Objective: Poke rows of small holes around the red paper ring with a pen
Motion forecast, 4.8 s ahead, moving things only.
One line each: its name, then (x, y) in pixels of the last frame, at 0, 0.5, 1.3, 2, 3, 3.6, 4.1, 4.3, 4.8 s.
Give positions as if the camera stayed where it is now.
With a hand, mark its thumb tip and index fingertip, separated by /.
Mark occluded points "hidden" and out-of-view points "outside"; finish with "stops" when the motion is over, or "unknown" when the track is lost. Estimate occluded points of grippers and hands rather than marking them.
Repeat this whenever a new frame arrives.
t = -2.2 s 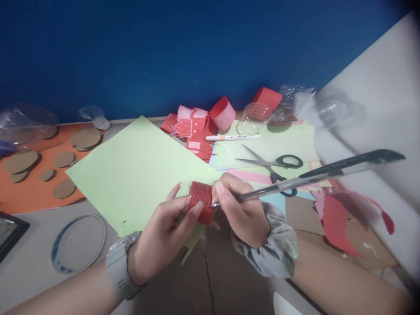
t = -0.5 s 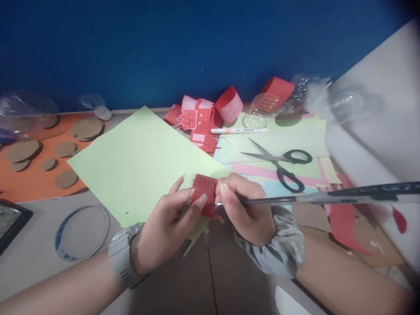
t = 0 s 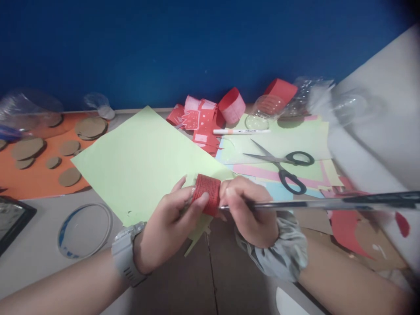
black and clear pen: (312, 204) (317, 214) (316, 195) (314, 200) (310, 210) (303, 218) (283, 217) (294, 214) (292, 201)
left hand: (208, 196)/(213, 215) (205, 191)/(217, 207) (211, 197)/(212, 222) (211, 197)/(212, 220) (210, 197)/(210, 220) (208, 196)/(224, 207) (202, 212)/(223, 205) (203, 212)/(221, 207) (224, 220)/(226, 207)
right hand: (224, 190)/(231, 212) (238, 190)/(233, 206) (224, 186)/(231, 210) (220, 190)/(231, 212) (217, 194)/(231, 217) (247, 169)/(238, 175) (225, 179)/(211, 191) (222, 170)/(214, 186) (232, 166)/(221, 186)

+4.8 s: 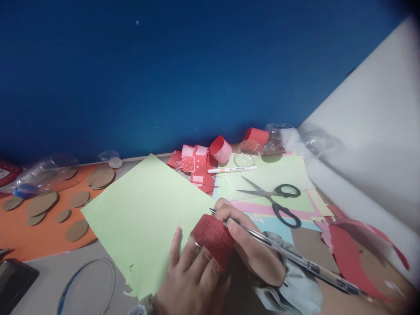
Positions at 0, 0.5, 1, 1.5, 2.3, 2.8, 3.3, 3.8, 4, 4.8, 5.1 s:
red paper ring: (213, 240) (208, 240) (208, 218) (198, 224) (194, 223) (193, 223) (198, 227) (198, 230) (193, 226) (197, 229) (198, 230)
black and clear pen: (279, 249) (277, 259) (284, 254) (251, 270) (249, 271) (251, 268) (276, 240) (266, 226) (284, 243) (269, 248) (270, 239)
left hand: (228, 268)/(228, 252) (225, 268)/(224, 252) (206, 260)/(211, 235) (192, 241)/(202, 238) (191, 236)/(200, 245) (197, 229)/(201, 236) (200, 238)/(208, 250) (200, 248)/(208, 245) (198, 242)/(205, 246) (199, 234)/(204, 250) (201, 235)/(204, 251)
right hand: (225, 217)/(220, 233) (211, 216)/(217, 233) (222, 203)/(226, 223) (208, 243)/(213, 251) (205, 238)/(204, 242) (204, 233)/(208, 248) (217, 207)/(220, 221) (230, 204)/(219, 223) (253, 212)/(235, 232) (217, 212)/(211, 221) (211, 216)/(218, 232)

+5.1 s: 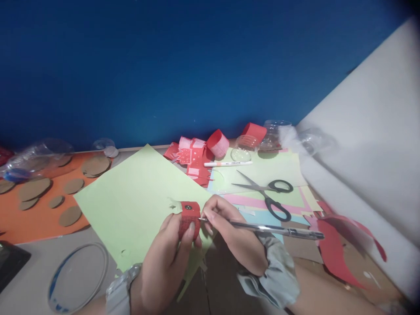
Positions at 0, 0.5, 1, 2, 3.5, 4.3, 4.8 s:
black and clear pen: (259, 227) (273, 216) (269, 218) (258, 221) (257, 221) (260, 216) (262, 216)
left hand: (193, 223)/(195, 239) (191, 223)/(194, 240) (192, 223)/(196, 239) (193, 223)/(196, 238) (193, 223)/(196, 239) (191, 223)/(208, 236) (193, 222)/(198, 247)
right hand: (203, 205)/(209, 221) (228, 187)/(227, 200) unknown

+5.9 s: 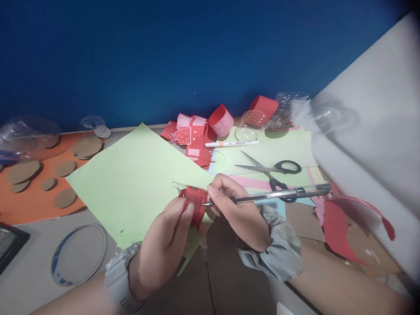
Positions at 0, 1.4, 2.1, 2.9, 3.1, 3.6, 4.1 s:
black and clear pen: (266, 196) (274, 208) (278, 217) (278, 219) (279, 206) (284, 206) (291, 203)
left hand: (192, 204)/(197, 227) (192, 202)/(196, 225) (189, 203)/(203, 222) (186, 205)/(199, 204) (187, 204)/(199, 216) (196, 205)/(203, 205) (205, 199)/(213, 219)
right hand: (206, 185)/(218, 202) (204, 194)/(217, 211) (219, 190)/(219, 205) (213, 205)/(205, 209) (215, 194)/(218, 206) (223, 189)/(226, 209) (224, 186)/(231, 209)

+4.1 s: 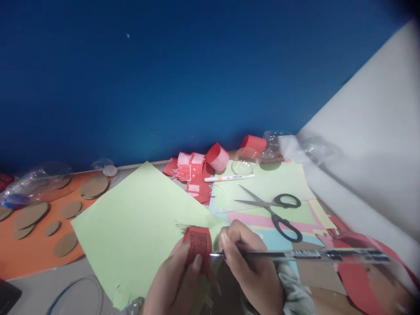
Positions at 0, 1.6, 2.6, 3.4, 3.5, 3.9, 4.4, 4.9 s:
black and clear pen: (292, 255) (264, 232) hidden (263, 231) (265, 231) (260, 230) (259, 231) (265, 234)
left hand: (207, 249)/(216, 270) (205, 262)/(207, 243) (199, 251)/(210, 258) (197, 252)/(207, 271) (197, 253)/(208, 273) (197, 253)/(208, 275) (196, 253)/(209, 271) (197, 252)/(212, 267)
right hand: (224, 233)/(234, 259) (209, 219)/(221, 240) unknown

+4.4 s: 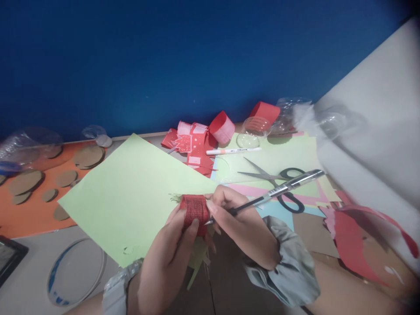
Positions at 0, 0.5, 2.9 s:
black and clear pen: (264, 198) (271, 200) (267, 212)
right hand: (206, 198)/(220, 217) (213, 191)/(222, 211) (222, 183)/(204, 181)

